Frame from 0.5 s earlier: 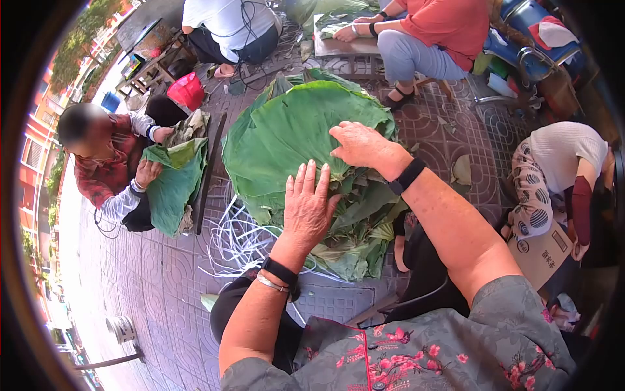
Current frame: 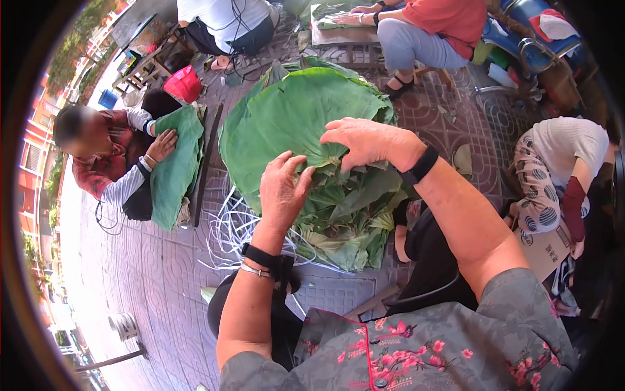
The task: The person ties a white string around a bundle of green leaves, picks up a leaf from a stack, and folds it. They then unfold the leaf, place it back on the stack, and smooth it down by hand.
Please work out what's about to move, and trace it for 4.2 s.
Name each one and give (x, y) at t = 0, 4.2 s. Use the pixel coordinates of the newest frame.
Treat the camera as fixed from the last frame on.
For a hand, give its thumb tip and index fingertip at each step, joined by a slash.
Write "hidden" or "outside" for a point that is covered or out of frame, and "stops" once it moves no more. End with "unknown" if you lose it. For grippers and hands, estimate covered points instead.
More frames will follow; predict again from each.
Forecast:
left hand: (308, 171)/(301, 158) (343, 179)/(345, 151)
right hand: (340, 163)/(324, 143) (314, 166)/(319, 165)

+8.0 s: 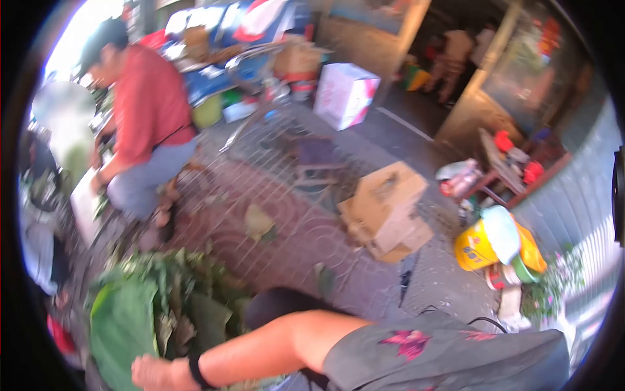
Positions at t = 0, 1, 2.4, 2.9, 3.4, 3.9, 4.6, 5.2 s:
right hand: (150, 390)/(146, 379) outside outside outside outside stops

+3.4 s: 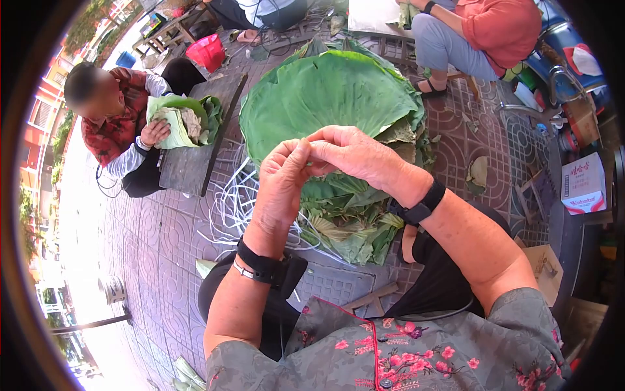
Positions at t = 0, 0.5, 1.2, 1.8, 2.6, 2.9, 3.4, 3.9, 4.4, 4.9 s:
left hand: (300, 144)/(312, 146) (295, 142)/(311, 142) (302, 146)/(311, 149) (299, 144)/(315, 144) (274, 123)/(293, 125) unknown
right hand: (311, 146)/(305, 153) (310, 140)/(307, 155) (311, 147)/(307, 155) (313, 142)/(310, 157) (313, 130)/(311, 146) (318, 129)/(313, 140) (312, 149)/(311, 152) (308, 152)/(312, 155) (311, 154)/(314, 155) (311, 159)/(311, 156)

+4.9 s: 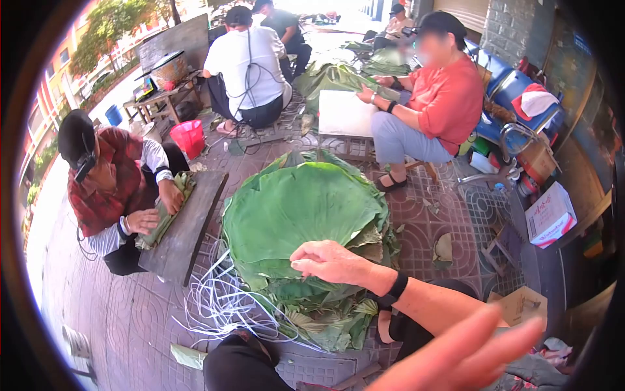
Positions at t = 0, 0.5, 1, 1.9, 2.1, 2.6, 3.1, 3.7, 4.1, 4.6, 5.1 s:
left hand: outside/(462, 301) outside/(527, 384) outside outside/(494, 333) outside/(498, 353) outside outside (456, 374)/(504, 366) (355, 270)/(342, 238) (328, 252)/(321, 243) (325, 245)/(328, 253)
right hand: (296, 265)/(295, 262) (291, 261)/(292, 259) (293, 258)/(291, 258) (294, 262)/(295, 262) (295, 262)/(296, 262) (293, 262)/(294, 262) (294, 262)/(294, 261) (295, 263)/(295, 262) (300, 275)/(290, 263) (295, 278)/(293, 278) (305, 273)/(292, 268)

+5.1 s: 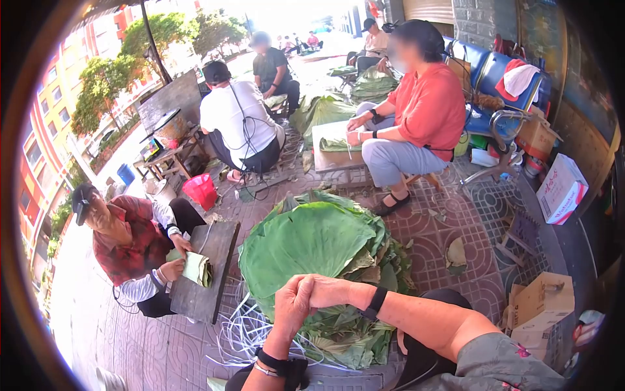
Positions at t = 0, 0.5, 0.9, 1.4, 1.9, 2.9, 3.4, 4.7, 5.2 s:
left hand: (310, 277)/(317, 283) (279, 269)/(291, 268) (278, 275)/(295, 274) (277, 277)/(295, 278) (277, 280)/(294, 281) (281, 283)/(294, 280) (283, 282)/(286, 277) (305, 295)/(284, 275) (192, 351)/(189, 348)
right hand: (301, 301)/(291, 298) (277, 285)/(279, 297) (280, 287)/(281, 299) (284, 290)/(287, 295) (284, 292)/(285, 288) (286, 292)/(286, 290) (291, 295)/(290, 293) (287, 271)/(282, 282) (272, 322)/(276, 326)

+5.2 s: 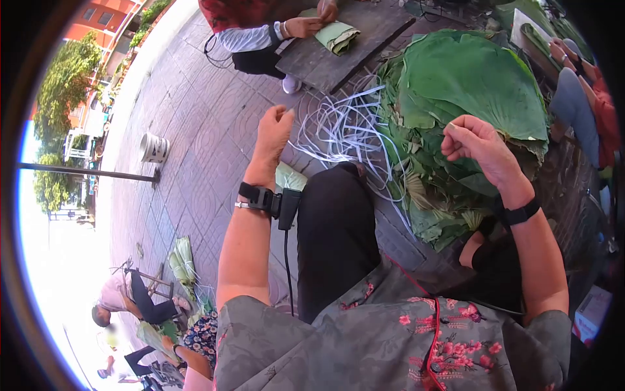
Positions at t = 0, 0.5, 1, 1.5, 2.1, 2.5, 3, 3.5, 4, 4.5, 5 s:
rolled green leaf bundle tied with white string: (290, 179) (290, 179) (276, 163) (252, 15) hidden (571, 84) (566, 89) (568, 92) (574, 96) (544, 81) (518, 71)
left hand: (291, 112)/(286, 108) (301, 195)/(301, 203) (294, 179)/(296, 181) (289, 133)/(294, 122) (502, 88)/(493, 62) (507, 97)/(504, 73) (502, 96)/(501, 95) (513, 107)/(508, 92) (517, 119)/(516, 96) (506, 117)/(514, 97) (501, 130)/(510, 114)
right hand: (453, 128)/(450, 136) (414, 177)/(410, 178) (404, 181)/(402, 182) (426, 155)/(414, 141) (556, 105)/(551, 88) (535, 114)/(528, 91) (531, 111)/(526, 93) (528, 115)/(525, 96) (535, 107)/(532, 94) (515, 123)/(515, 101) (515, 128)/(513, 105)

